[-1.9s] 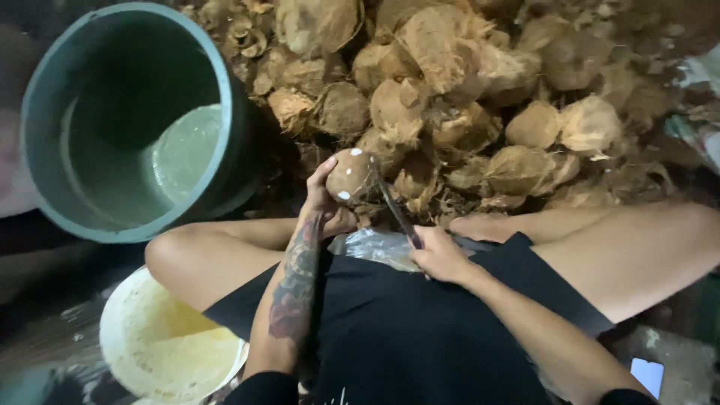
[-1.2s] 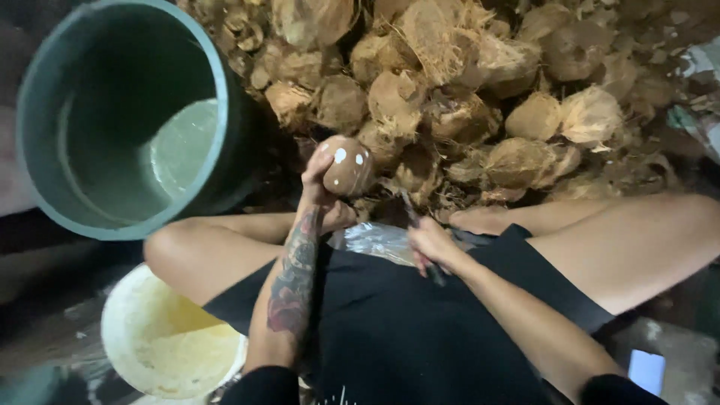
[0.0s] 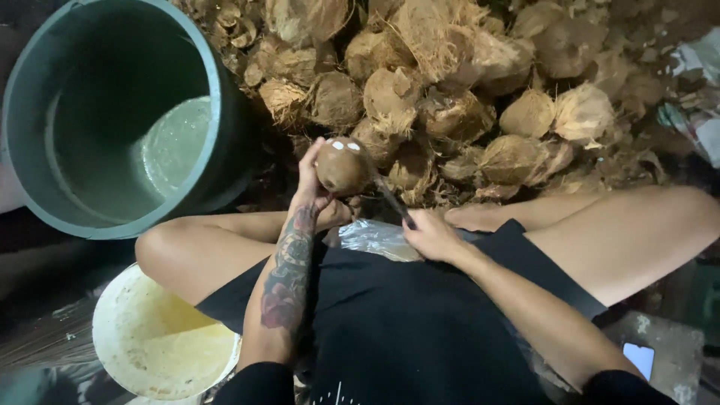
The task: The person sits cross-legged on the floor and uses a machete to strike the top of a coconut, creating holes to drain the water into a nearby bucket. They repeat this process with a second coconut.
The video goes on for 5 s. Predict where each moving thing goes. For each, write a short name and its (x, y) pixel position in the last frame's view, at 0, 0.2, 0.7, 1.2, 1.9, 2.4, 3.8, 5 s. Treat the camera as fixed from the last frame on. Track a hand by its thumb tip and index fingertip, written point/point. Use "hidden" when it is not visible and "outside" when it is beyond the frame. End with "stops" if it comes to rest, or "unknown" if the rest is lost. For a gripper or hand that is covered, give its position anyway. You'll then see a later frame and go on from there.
curved machete: (390, 199) (392, 202) (535, 259) (435, 170) (510, 225) (424, 166) (483, 251) (383, 207)
right hand: (404, 236)/(410, 235) (398, 246)/(403, 244) (415, 248)/(425, 256) (412, 228)/(415, 237) (411, 238)/(418, 246) (413, 229)/(417, 231) (412, 239)/(416, 242) (397, 256)/(404, 257)

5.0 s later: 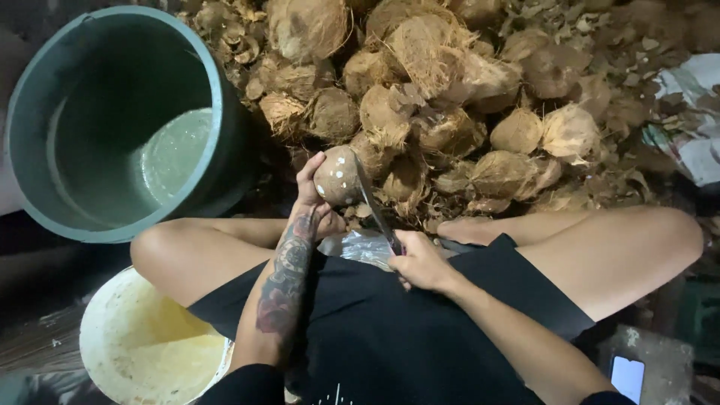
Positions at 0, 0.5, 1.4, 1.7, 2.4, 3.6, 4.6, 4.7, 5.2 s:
curved machete: (378, 215) (590, 318) (371, 204) (390, 199) (464, 189) (406, 211) (376, 212) (397, 195) (385, 207)
left hand: (319, 155)/(337, 153) (298, 156)/(333, 155) (320, 155)/(331, 151) (318, 155)/(338, 155) (313, 159)/(329, 154) (313, 152)/(329, 149) (330, 154)/(345, 160) (317, 154)/(338, 153) (318, 164)/(333, 164)
right hand: (390, 263)/(397, 264) (484, 300)/(463, 308) (392, 240)/(392, 246) (393, 254)/(397, 251) (398, 235)/(408, 241) (398, 274)/(407, 273) (399, 249)/(398, 233) (404, 242)/(408, 234) (389, 240)/(395, 250)

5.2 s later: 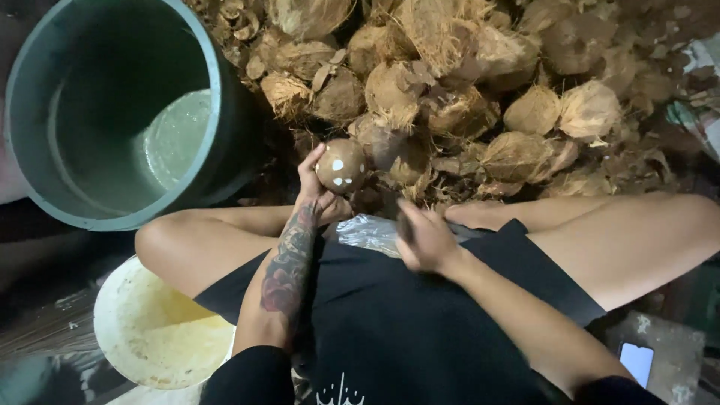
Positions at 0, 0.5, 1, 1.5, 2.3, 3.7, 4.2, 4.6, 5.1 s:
curved machete: (394, 197) (427, 215) (391, 226) (392, 180) (400, 175) (397, 176) (382, 200) (424, 135) (525, 69)
left hand: (324, 150)/(340, 150) (327, 148)/(343, 147) (318, 146)/(336, 141) (324, 147)/(344, 137) (325, 143)/(345, 142) (338, 140)/(353, 142) (330, 141)/(348, 142) (303, 140)/(340, 133) (324, 135)/(347, 139)
right hand: (398, 231)/(404, 241) (398, 245)/(403, 244) (394, 259)/(397, 227) (401, 225)/(411, 228) (407, 217)/(413, 214) (411, 219)/(419, 217) (409, 236)/(403, 206) (424, 180)/(431, 182) (499, 111)/(531, 82)

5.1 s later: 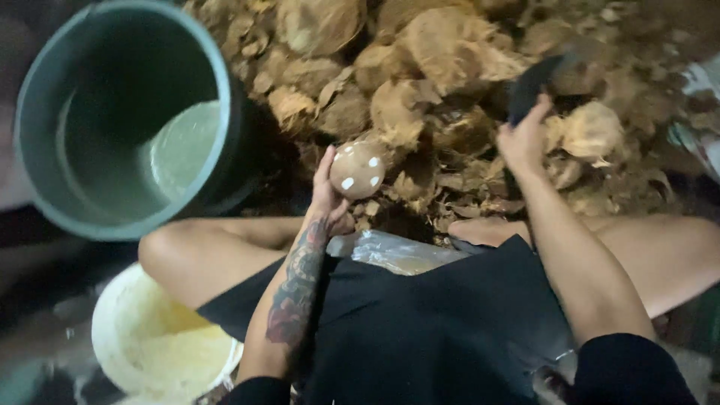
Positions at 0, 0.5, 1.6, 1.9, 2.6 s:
shelled brown coconut with white spots: (357, 170) (354, 168) (187, 140) (224, 168) (250, 178)
left hand: (331, 148)/(353, 153) (326, 149)/(346, 150) (126, 187)/(128, 187) (137, 191)/(139, 194) (139, 194)/(142, 198)
right hand: (505, 128)/(537, 101) (492, 117)/(510, 99) (196, 164)/(172, 126) (228, 184)/(199, 157) (250, 144)/(258, 135)

